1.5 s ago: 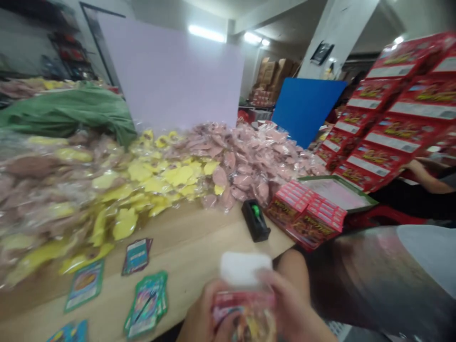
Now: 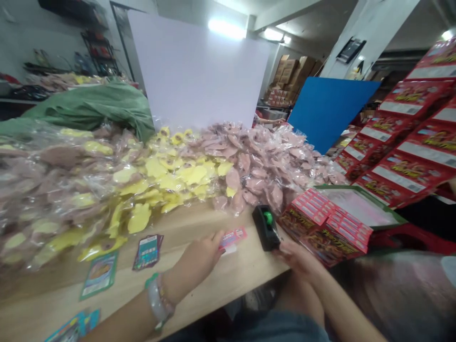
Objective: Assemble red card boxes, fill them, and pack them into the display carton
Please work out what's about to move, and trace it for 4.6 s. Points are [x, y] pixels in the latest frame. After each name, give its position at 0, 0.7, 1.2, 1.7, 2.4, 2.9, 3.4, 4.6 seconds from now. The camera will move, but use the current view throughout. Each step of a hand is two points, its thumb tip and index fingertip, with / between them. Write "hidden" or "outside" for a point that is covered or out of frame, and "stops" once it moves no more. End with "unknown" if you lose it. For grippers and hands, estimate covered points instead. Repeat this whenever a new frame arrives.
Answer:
red card box: [229, 241] [226, 241] [224, 244] [224, 244] [224, 244] [248, 233] hidden [239, 295]
left hand: [223, 248]/[228, 233] [158, 256]/[164, 251] outside outside [192, 266]/[207, 259] [231, 255]/[239, 219] unknown
right hand: [280, 240]/[281, 246] [223, 228]/[224, 229] [154, 333]/[147, 310] [152, 334]/[142, 328] [223, 260]/[215, 259] unknown

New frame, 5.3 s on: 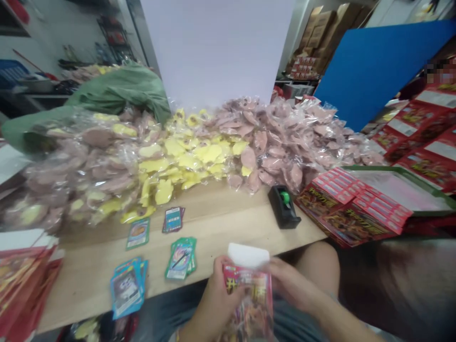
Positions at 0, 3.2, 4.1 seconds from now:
red card box: [248, 296] [391, 219] [355, 216]
right hand: [260, 265]/[245, 263] [395, 221]/[412, 227] [353, 212]/[371, 212]

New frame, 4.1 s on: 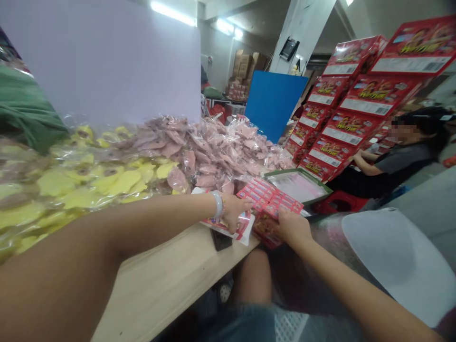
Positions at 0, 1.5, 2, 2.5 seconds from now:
red card box: [229, 224] [195, 293] outside outside
left hand: [232, 235]/[255, 207] [189, 285]/[166, 245] unknown
right hand: [269, 219]/[280, 215] [215, 267]/[210, 255] unknown

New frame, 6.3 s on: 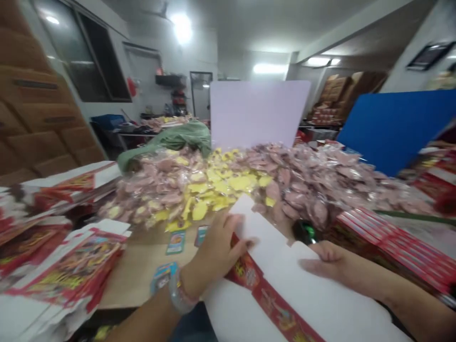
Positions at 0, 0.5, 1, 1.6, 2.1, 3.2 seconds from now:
red and white display carton: [285, 290] outside outside outside outside outside
left hand: [247, 237]/[243, 218] outside [312, 292]/[319, 304] outside/[329, 306] outside/[339, 308] outside/[306, 325]
right hand: [304, 271]/[303, 287] outside outside/[348, 340] outside outside outside

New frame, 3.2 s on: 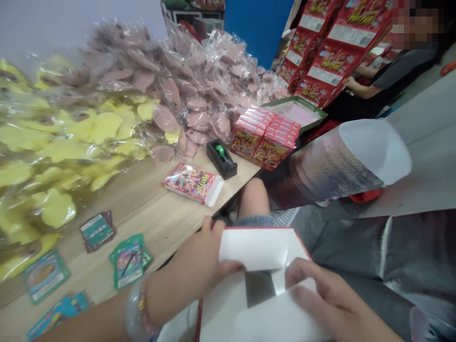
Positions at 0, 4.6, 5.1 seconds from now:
red and white display carton: [256, 285] hidden [205, 159]
left hand: [238, 262]/[224, 238] outside unknown

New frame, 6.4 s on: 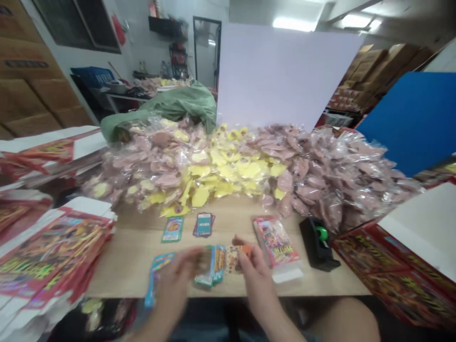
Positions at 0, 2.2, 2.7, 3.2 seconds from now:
red card box: [275, 243] [263, 265] [267, 295] [271, 330]
left hand: [196, 262]/[203, 256] [269, 299]/[260, 238] unknown

